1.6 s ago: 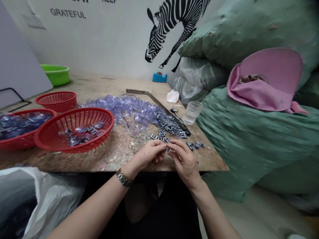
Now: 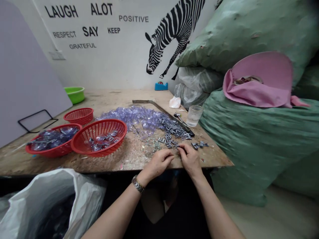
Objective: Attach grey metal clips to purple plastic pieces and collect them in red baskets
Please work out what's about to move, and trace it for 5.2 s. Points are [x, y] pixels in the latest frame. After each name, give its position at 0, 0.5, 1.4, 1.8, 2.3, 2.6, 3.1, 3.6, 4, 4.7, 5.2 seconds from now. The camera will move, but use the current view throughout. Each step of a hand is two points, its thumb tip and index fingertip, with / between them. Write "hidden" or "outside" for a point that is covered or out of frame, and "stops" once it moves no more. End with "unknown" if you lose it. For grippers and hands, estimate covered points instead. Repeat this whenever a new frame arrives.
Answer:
grey metal clip: [178, 149] [177, 147] [177, 148] [176, 148] [176, 148] [176, 148] [176, 149] [176, 149] [176, 149] [176, 148] [170, 148]
left hand: [173, 157]/[171, 163] [162, 129]/[164, 131] [143, 115]/[144, 116] [144, 116]/[144, 117] [144, 118]/[144, 119] [144, 119]/[144, 120] [145, 115]/[145, 116] [173, 118]/[171, 117] [175, 128]/[173, 124] [154, 119]/[157, 119] [146, 124]/[148, 123]
right hand: [179, 148]/[177, 148] [179, 148]/[177, 148] [180, 150]/[177, 148] [180, 150]/[177, 148] [179, 150]/[176, 149] [180, 150]/[176, 149] [179, 150]/[176, 149] [179, 150]/[176, 149] [179, 150]/[176, 150] [179, 150]/[175, 149] [172, 148]/[172, 149]

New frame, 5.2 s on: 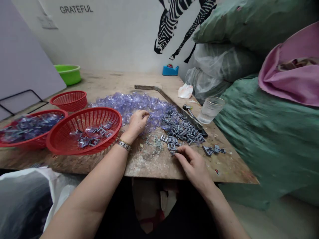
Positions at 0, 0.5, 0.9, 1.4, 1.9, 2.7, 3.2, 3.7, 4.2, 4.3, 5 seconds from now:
grey metal clip: [174, 152] [177, 134] [166, 123] [162, 117] [164, 118] [161, 122] stops
translucent purple plastic piece: hidden hidden hidden hidden hidden hidden [154, 117] [155, 118] [159, 121] stops
left hand: [146, 116]/[150, 116] [167, 131]/[167, 133] [151, 120]/[152, 121] [151, 122]/[152, 124] [148, 121]/[151, 123] [149, 120]/[149, 125] [154, 116]/[153, 117] [158, 116]/[153, 118] [160, 119]/[156, 121] stops
right hand: [177, 153]/[176, 154] [178, 132]/[180, 132] [166, 122]/[170, 123] [160, 118]/[164, 118] [165, 119]/[167, 119] [162, 122]/[163, 122] [161, 122]/[163, 123] [162, 120]/[165, 122] stops

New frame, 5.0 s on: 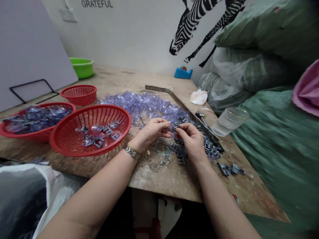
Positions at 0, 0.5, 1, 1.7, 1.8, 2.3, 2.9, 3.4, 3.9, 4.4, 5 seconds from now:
left hand: [173, 123]/[168, 127] [178, 127]/[172, 129] [172, 125]/[169, 128] [172, 126]/[171, 128] [172, 126]/[170, 129] [173, 128]/[170, 133] [175, 129]/[173, 135] [175, 130]/[175, 129] [173, 128]/[174, 129] [175, 129]/[174, 130] [174, 130]/[172, 132]
right hand: [176, 128]/[179, 129] [177, 128]/[180, 129] [180, 126]/[184, 126] [176, 128]/[180, 129] [177, 128]/[180, 129] [176, 128]/[179, 130] [179, 130]/[179, 132] [178, 130]/[178, 128] [175, 130]/[177, 123] [175, 130]/[176, 125] [175, 131]/[176, 129]

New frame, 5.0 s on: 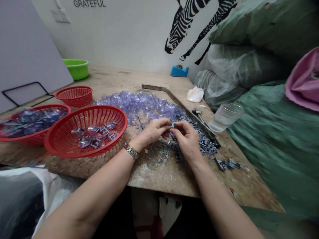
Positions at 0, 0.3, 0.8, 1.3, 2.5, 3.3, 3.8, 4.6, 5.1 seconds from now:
grey metal clip: [173, 125] [174, 126] [175, 123] [175, 123] [177, 123] [176, 123] [165, 103] hidden hidden
translucent purple plastic piece: [172, 126] [173, 127] [174, 123] [174, 123] [176, 123] [175, 122] [164, 105] hidden hidden
left hand: [171, 128]/[169, 130] [173, 129]/[169, 133] [172, 126]/[170, 128] [172, 126]/[171, 127] [176, 127]/[170, 132] [176, 124]/[172, 130] [165, 118]/[164, 124] [159, 117]/[159, 120] [162, 120]/[163, 122]
right hand: [171, 129]/[173, 126] [174, 127]/[175, 128] [173, 127]/[177, 121] [177, 125]/[177, 122] [176, 126]/[175, 122] [178, 124]/[176, 125] [168, 104]/[168, 106] [169, 129]/[172, 130] [171, 132]/[172, 133]

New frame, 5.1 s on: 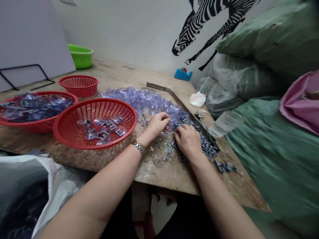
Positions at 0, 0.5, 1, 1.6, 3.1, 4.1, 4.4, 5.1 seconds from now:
translucent purple plastic piece: hidden hidden [169, 128] [168, 128] [177, 128] [176, 125] [176, 126] [173, 123]
left hand: [169, 120]/[170, 122] [174, 133]/[176, 134] [171, 123]/[171, 125] [171, 123]/[169, 125] [180, 127]/[175, 127] [176, 123]/[173, 123] [175, 123]/[173, 123] [173, 120]/[171, 120]
right hand: [176, 132]/[177, 134] [179, 131]/[177, 134] [177, 135]/[178, 134] [177, 133]/[176, 135] [183, 129]/[181, 134] [181, 130]/[180, 128] [180, 130]/[182, 129] [181, 131]/[180, 126]

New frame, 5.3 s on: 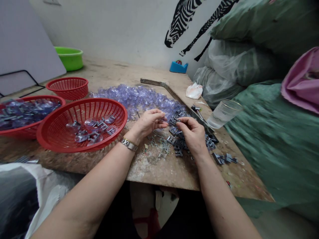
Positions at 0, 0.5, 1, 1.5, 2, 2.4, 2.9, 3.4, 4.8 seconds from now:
translucent purple plastic piece: [165, 119] [170, 122] [170, 122] [170, 123] [172, 123] [172, 122] [173, 121] [173, 120] [176, 120]
left hand: [166, 115]/[163, 115] [171, 119]/[167, 121] [173, 118]/[167, 121] [171, 119]/[167, 122] [171, 122]/[168, 125] [174, 123]/[169, 128] [173, 120]/[171, 124] [172, 123]/[169, 127] [176, 122]/[172, 127]
right hand: [177, 123]/[177, 122] [176, 123]/[176, 125] [177, 122]/[177, 125] [175, 124]/[176, 126] [175, 124]/[176, 128] [177, 124]/[178, 130] [174, 122]/[173, 121] [174, 123]/[173, 120] [179, 121]/[178, 120]

